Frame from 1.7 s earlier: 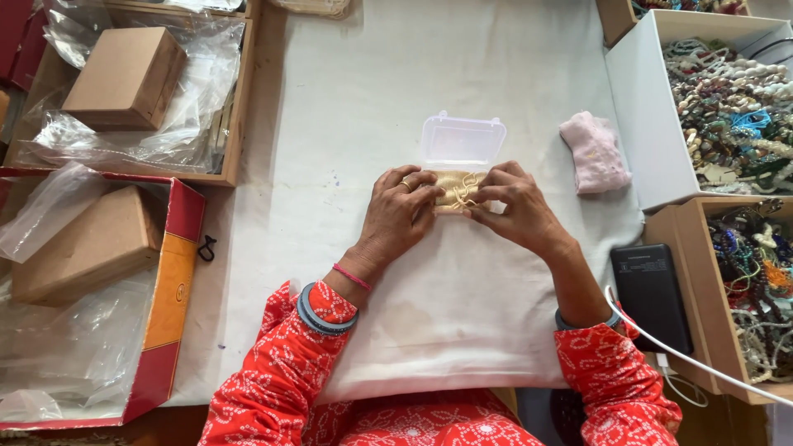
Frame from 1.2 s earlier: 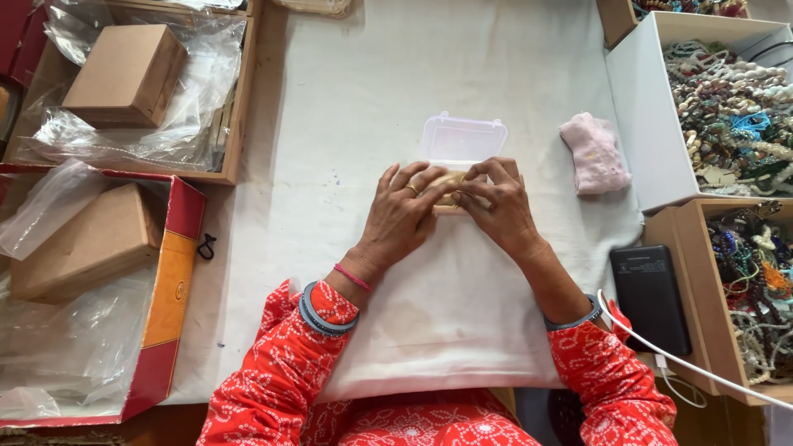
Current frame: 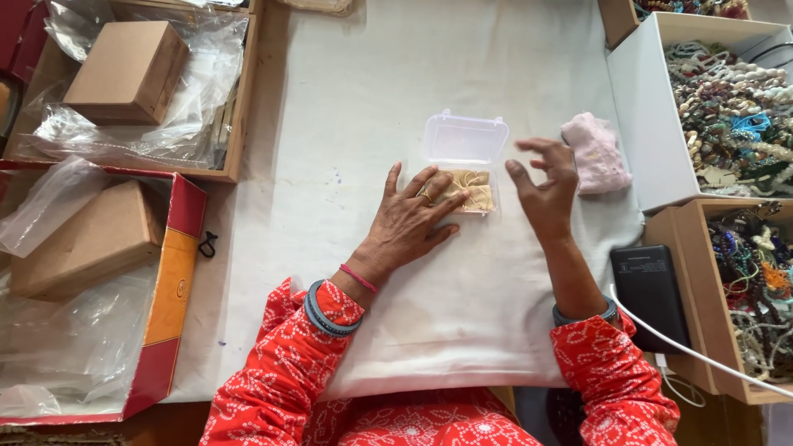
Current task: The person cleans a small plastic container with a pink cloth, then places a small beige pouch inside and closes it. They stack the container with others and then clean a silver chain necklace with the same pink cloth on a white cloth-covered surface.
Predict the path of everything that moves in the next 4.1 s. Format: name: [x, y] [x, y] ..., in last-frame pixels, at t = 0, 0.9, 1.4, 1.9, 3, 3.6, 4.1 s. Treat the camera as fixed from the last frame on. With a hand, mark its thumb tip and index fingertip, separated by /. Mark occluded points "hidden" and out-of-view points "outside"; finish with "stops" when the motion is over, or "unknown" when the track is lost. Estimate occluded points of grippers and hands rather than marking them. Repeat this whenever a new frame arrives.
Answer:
small clear plastic container: [462, 185] [461, 188] [460, 188] [464, 188] [463, 190] [465, 207] [453, 171]
small beige pouch: [465, 192] [462, 196] [461, 190] [464, 189] [461, 191] [465, 207] [453, 172]
left hand: [458, 231]/[467, 191] [438, 195]/[436, 180] [440, 210]/[439, 201] [444, 209]/[441, 200] [442, 216]/[445, 196] [444, 225]/[449, 171] [442, 200]/[427, 144]
right hand: [505, 164]/[511, 150] [491, 171]/[492, 187] [484, 172]/[490, 188] [474, 172]/[476, 166] [470, 175]/[472, 166] [481, 176]/[480, 178] [493, 180]/[482, 176]

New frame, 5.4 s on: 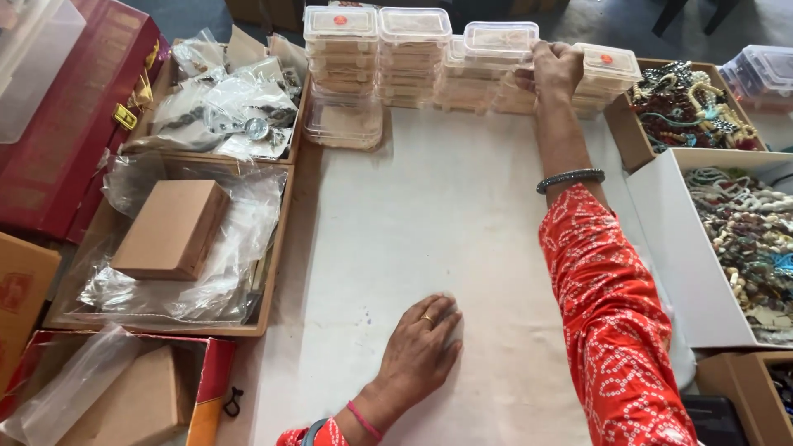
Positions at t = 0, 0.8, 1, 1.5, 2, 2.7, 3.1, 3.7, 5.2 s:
small clear plastic container: [501, 41] [474, 42] [474, 42] [492, 29] [475, 39] stops
right hand: [537, 41]/[534, 46] [484, 96]/[495, 78] [452, 88]/[466, 20] [430, 65]/[439, 9] [506, 74]/[521, 44] [500, 67]/[512, 40] [457, 114]/[447, 107] [458, 100]/[453, 96] [514, 37]/[517, 34]

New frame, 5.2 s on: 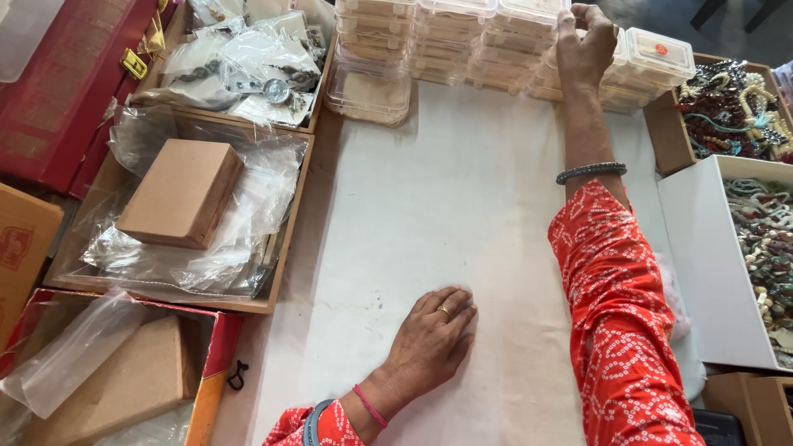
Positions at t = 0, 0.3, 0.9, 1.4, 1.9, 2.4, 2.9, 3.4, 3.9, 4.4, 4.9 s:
right hand: [567, 11]/[571, 8] [596, 36]/[595, 26] [566, 73]/[566, 75] [554, 95]/[553, 91] [540, 112]/[537, 101] [519, 137]/[521, 118] [509, 334]/[509, 299] outside outside outside outside

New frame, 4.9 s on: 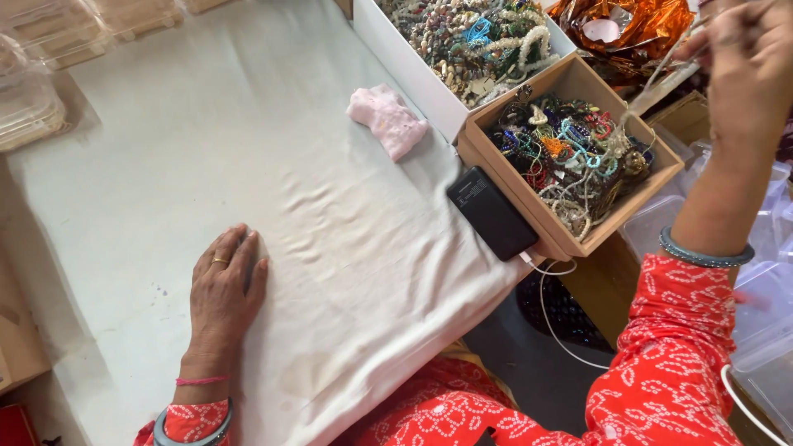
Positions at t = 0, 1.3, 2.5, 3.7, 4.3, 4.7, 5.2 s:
pink cloth: [388, 121] [369, 109] [290, 154] [272, 177] [276, 174] [279, 184] [281, 180]
silver chain necklace: [647, 89] [280, 212] [243, 181] [265, 218] [270, 216] stops
left hand: [261, 260]/[252, 235] [273, 251]/[247, 225] [220, 162]/[214, 161] [274, 280]/[269, 277] [268, 276]/[267, 274] [263, 276]/[262, 274] [262, 278]/[263, 269]
right hand: [720, 20]/[705, 29] [360, 133]/[366, 98] [296, 168]/[289, 146] [308, 179]/[278, 173] [306, 180]/[282, 172] [305, 186]/[291, 174] [306, 182]/[284, 177]

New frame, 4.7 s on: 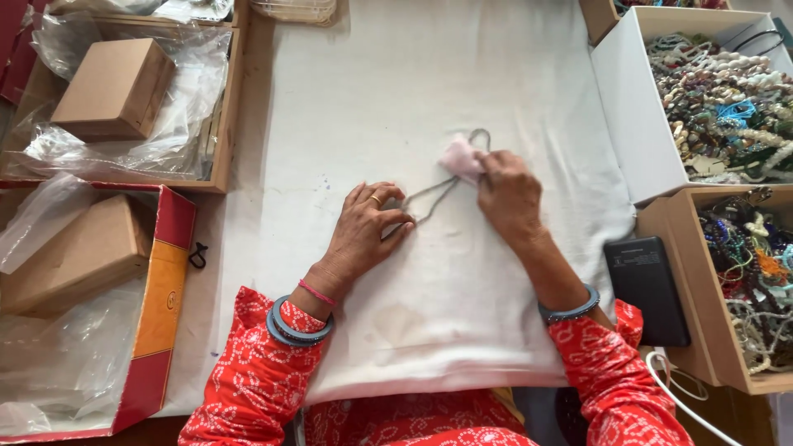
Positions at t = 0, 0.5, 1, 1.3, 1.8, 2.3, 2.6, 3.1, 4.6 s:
pink cloth: [463, 159] [471, 157] [506, 143] [498, 141] [494, 131] [487, 155] [478, 185] [473, 169] [486, 161]
silver chain necklace: [446, 185] [447, 183] [451, 185] [451, 186] [462, 178] [464, 193] [444, 199] [442, 195] [446, 187]
left hand: [410, 228]/[410, 225] [408, 229]/[411, 221] [406, 226]/[398, 222] [415, 198]/[402, 188] [428, 208]/[426, 202] [430, 223]/[430, 215] [417, 215]/[410, 217] [414, 213]/[407, 213] [405, 211]/[400, 214]
right hand: [484, 173]/[480, 156] [490, 171]/[475, 155] [524, 165]/[510, 144] [497, 163]/[504, 141] [505, 150]/[501, 131] [512, 176]/[492, 156] [494, 191]/[482, 187] [496, 183]/[479, 167] [505, 173]/[487, 157]

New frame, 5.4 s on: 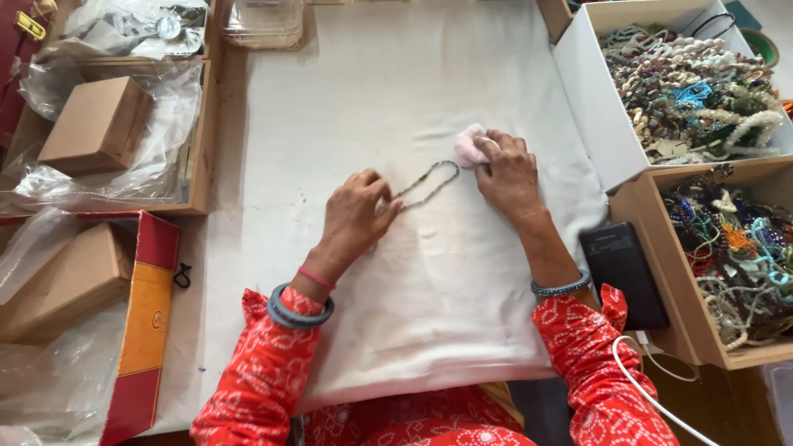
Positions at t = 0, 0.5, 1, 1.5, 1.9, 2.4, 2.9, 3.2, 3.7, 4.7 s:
pink cloth: [472, 146] [475, 148] [485, 143] [391, 221] [439, 163] [448, 166] [459, 188] [397, 221] [382, 204] [383, 229]
silver chain necklace: [424, 186] [440, 182] [465, 109] [423, 178] [412, 206] [415, 206] [408, 201] [417, 190] [422, 180] [432, 196]
left hand: [402, 206]/[387, 208] [422, 170]/[419, 162] [428, 170]/[438, 159] [381, 246]/[378, 239] [376, 243]/[372, 238] [376, 242]/[367, 238] [370, 237]/[359, 234] [366, 237]/[358, 232] [372, 240]/[374, 233] [366, 253]/[372, 248]
right hand: [485, 167]/[478, 142] [474, 166]/[478, 139] [483, 154]/[489, 135] [427, 210]/[399, 207] [461, 182]/[441, 159] [470, 181]/[449, 162] [479, 189]/[461, 185] [421, 222]/[396, 221] [410, 217]/[377, 207] [412, 237]/[378, 233]

